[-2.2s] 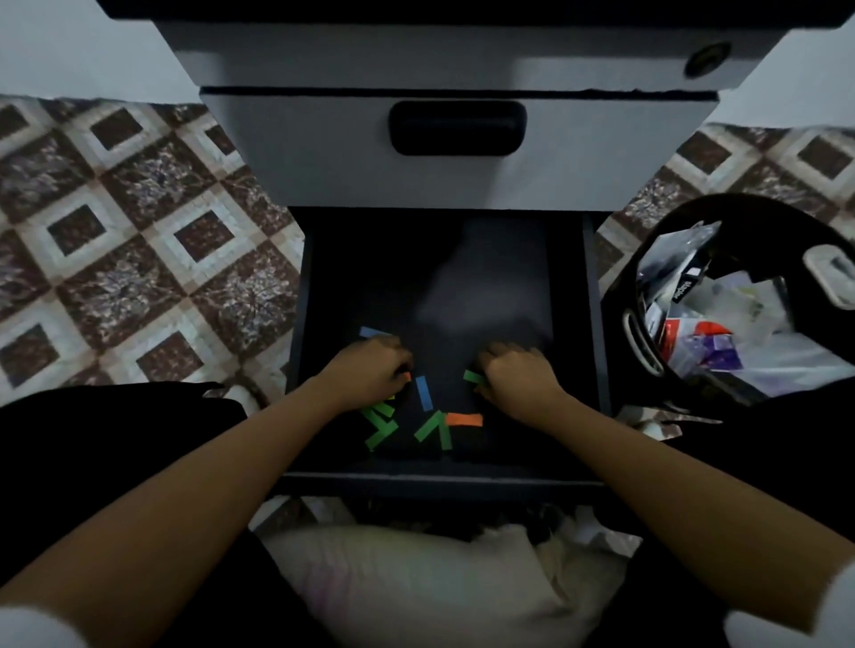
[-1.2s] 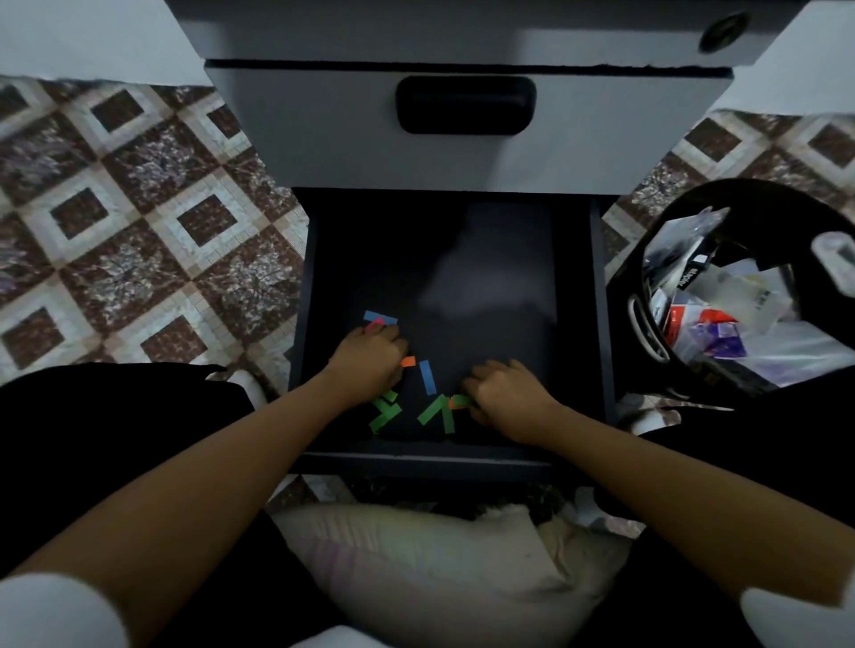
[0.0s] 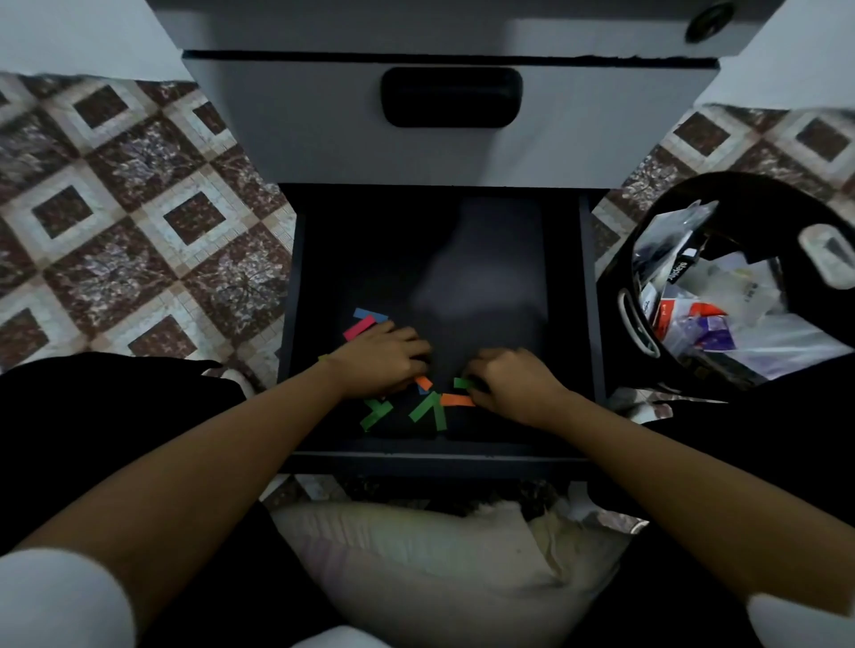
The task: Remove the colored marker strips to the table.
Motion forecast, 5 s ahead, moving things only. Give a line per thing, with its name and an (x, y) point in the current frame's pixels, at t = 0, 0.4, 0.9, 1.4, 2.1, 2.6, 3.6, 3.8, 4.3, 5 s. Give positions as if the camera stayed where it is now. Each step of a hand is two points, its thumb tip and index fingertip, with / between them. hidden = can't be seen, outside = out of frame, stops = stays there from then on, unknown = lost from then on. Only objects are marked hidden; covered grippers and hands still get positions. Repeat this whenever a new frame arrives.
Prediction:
orange marker strip: (423, 382) (423, 374) (421, 367) (417, 354) (386, 228) outside outside outside outside outside
green marker strip: (462, 382) (459, 393) (451, 402) (461, 378) (474, 227) outside outside outside outside outside
orange marker strip: (457, 399) (452, 400) (443, 404) (448, 379) (447, 220) outside outside outside outside outside
blue marker strip: (423, 389) hidden hidden hidden (379, 345) stops
left hand: (416, 374)/(430, 361) (403, 381)/(391, 376) (408, 367)/(402, 355) (403, 359)/(392, 345) (394, 232)/(384, 211) outside outside outside outside (386, 363)/(386, 358)
right hand: (464, 385)/(463, 373) (460, 396)/(465, 382) (458, 399)/(457, 379) (460, 384)/(466, 366) (470, 238)/(467, 210) outside outside outside outside (444, 373)/(438, 359)

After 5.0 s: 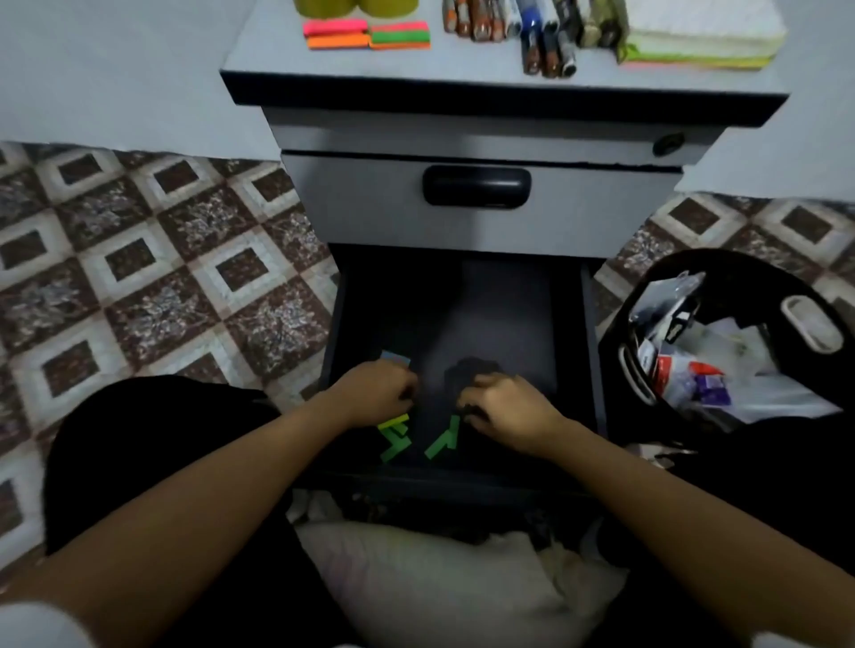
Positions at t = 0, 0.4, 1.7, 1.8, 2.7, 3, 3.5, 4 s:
yellow marker strip: (394, 421) (394, 421) (399, 422) (401, 421) (399, 417) (397, 416) (399, 408) (397, 394)
green marker strip: (438, 445) (438, 445) (442, 415) (451, 410) hidden hidden hidden hidden
left hand: (408, 398)/(408, 395) (395, 418)/(386, 401) (399, 410)/(407, 397) (399, 408)/(409, 394) (400, 418)/(391, 415) (399, 417)/(387, 415) (400, 409)/(392, 404) (399, 397)/(393, 390)
right hand: (461, 408)/(455, 397) (456, 414)/(454, 403) (452, 418)/(445, 411) (462, 408)/(453, 403) (479, 439)/(456, 423) (498, 469)/(489, 447) (490, 464)/(486, 442) (475, 435)/(474, 422)

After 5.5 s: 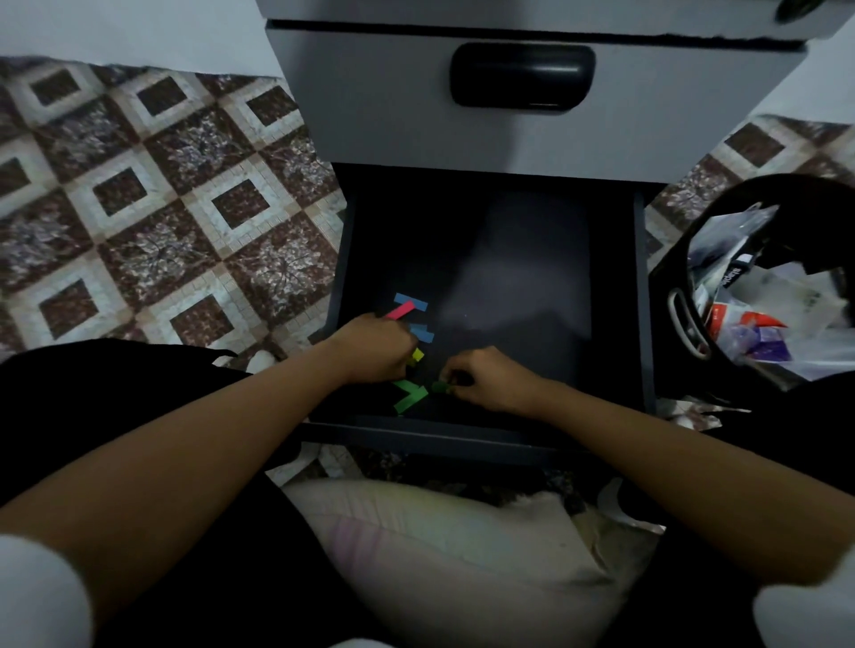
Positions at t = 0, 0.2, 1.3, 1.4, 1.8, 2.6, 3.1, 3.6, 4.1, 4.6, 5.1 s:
yellow marker strip: hidden hidden (413, 379) (420, 377) (427, 378) (424, 373) (423, 376) (429, 364) (426, 361) (426, 361) (434, 331)
green marker strip: (440, 387) (440, 386) (454, 377) (456, 373) (447, 383) (442, 387) (444, 387) (447, 387) (452, 400) (455, 370) (460, 337)
green marker strip: (410, 399) (410, 399) (429, 387) (431, 387) (431, 394) (435, 394) (444, 405) (448, 399) (446, 404) hidden hidden
left hand: (407, 354)/(402, 345) (413, 353)/(403, 350) (414, 380)/(411, 361) (419, 377)/(416, 358) (423, 388)/(424, 358) (414, 375)/(421, 348) (415, 374)/(416, 351) (420, 361)/(417, 348) (419, 356)/(416, 347) (417, 357)/(413, 350) (429, 334)/(425, 325)
right hand: (448, 384)/(439, 376) (448, 385)/(440, 377) (460, 377)/(455, 372) (461, 373)/(455, 368) (456, 384)/(448, 377) (450, 393)/(440, 365) (447, 388)/(439, 374) (461, 380)/(452, 375) (457, 398)/(454, 379) (454, 395)/(453, 390) (466, 348)/(464, 340)

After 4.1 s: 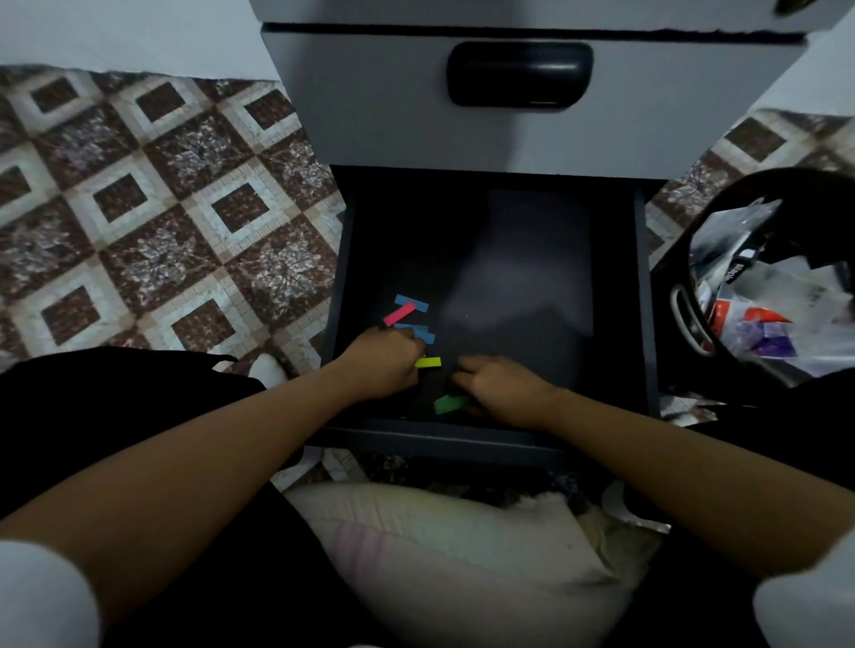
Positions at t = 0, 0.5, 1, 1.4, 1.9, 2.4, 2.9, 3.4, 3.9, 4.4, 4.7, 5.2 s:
yellow marker strip: (427, 362) (427, 362) (435, 332) (427, 228) outside outside outside outside outside outside outside outside
green marker strip: (454, 401) (457, 371) (461, 337) (484, 196) outside outside outside outside outside outside outside outside
left hand: (421, 357)/(417, 348) (418, 358)/(414, 351) (430, 335)/(426, 327) (418, 242)/(415, 225) outside outside outside outside outside outside outside outside
right hand: (460, 399)/(456, 379) (456, 396)/(456, 391) (468, 349)/(465, 341) (500, 221)/(510, 197) outside outside outside outside outside outside outside outside

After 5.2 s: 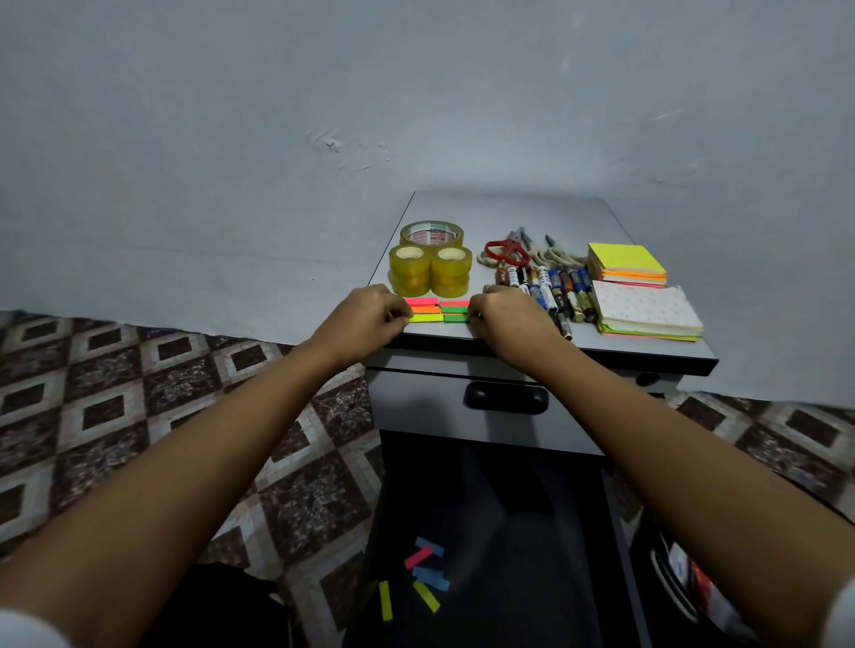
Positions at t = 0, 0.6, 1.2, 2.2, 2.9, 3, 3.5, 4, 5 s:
blue marker strip: (432, 579) (432, 579) (432, 579) (436, 579) (463, 582) (466, 583) (437, 599) (425, 605) hidden
pink marker strip: (418, 557) (418, 557) (418, 557) (434, 528) (436, 549) (436, 548) (434, 556) (435, 555) (429, 505)
left hand: (406, 315)/(409, 311) (437, 454)/(436, 445) (414, 555)/(414, 550) (432, 540)/(428, 528) (421, 549)/(426, 531) (421, 547)/(424, 534) (426, 563)/(422, 550) (430, 556)/(420, 555) (430, 512)/(424, 500)
right hand: (476, 313)/(471, 307) (471, 437)/(470, 426) (474, 565)/(472, 559) (456, 580)/(442, 553) (475, 588)/(467, 573) (474, 594)/(468, 577) (446, 609)/(453, 602) (446, 612)/(446, 586) (393, 593)/(394, 582)

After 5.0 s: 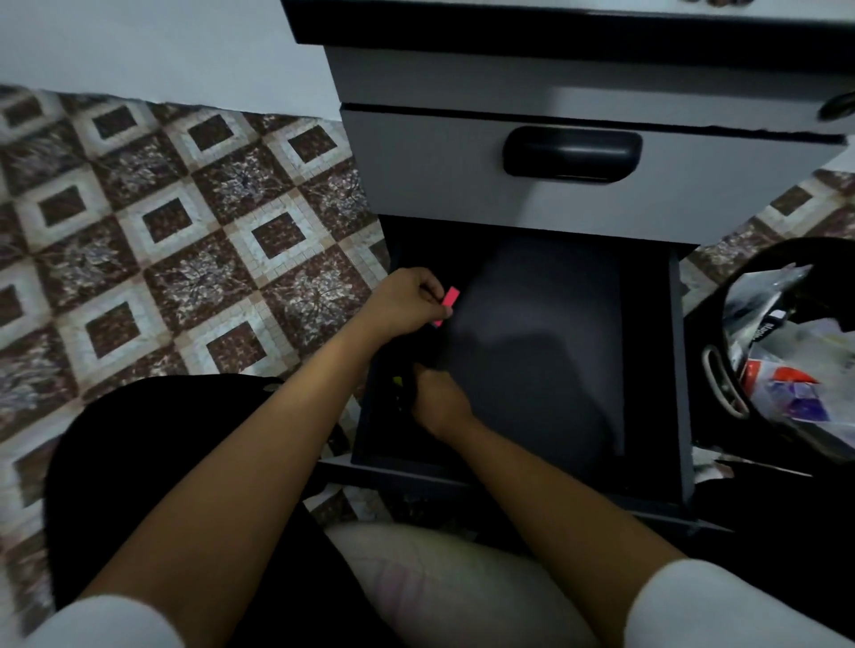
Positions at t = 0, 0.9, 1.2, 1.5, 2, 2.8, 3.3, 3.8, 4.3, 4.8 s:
blue marker strip: hidden (510, 365) (533, 372) (532, 373) (536, 355) (527, 359) (526, 344) (520, 361) (504, 365) (525, 112)
blue marker strip: hidden (470, 362) (494, 386) (506, 397) hidden hidden hidden hidden hidden hidden
pink marker strip: (446, 305) (478, 341) (501, 370) (500, 388) (504, 380) (518, 369) hidden hidden hidden hidden
yellow marker strip: hidden (494, 371) (520, 387) (519, 392) (526, 366) (529, 352) (532, 345) hidden hidden hidden
left hand: (446, 312)/(439, 300) (483, 345)/(482, 339) (501, 365)/(514, 367) (514, 374)/(518, 376) (512, 363)/(517, 363) (520, 359)/(526, 352) (512, 351)/(522, 348) (519, 350)/(528, 356) (499, 356)/(514, 363) (530, 145)/(543, 124)
right hand: (408, 387)/(409, 376) (494, 363)/(506, 353) (516, 366)/(532, 360) (516, 366)/(528, 357) (529, 350)/(522, 349) (531, 351)/(534, 353) (517, 358)/(527, 346) (510, 373)/(524, 348) (520, 377)/(515, 353) (554, 125)/(555, 111)

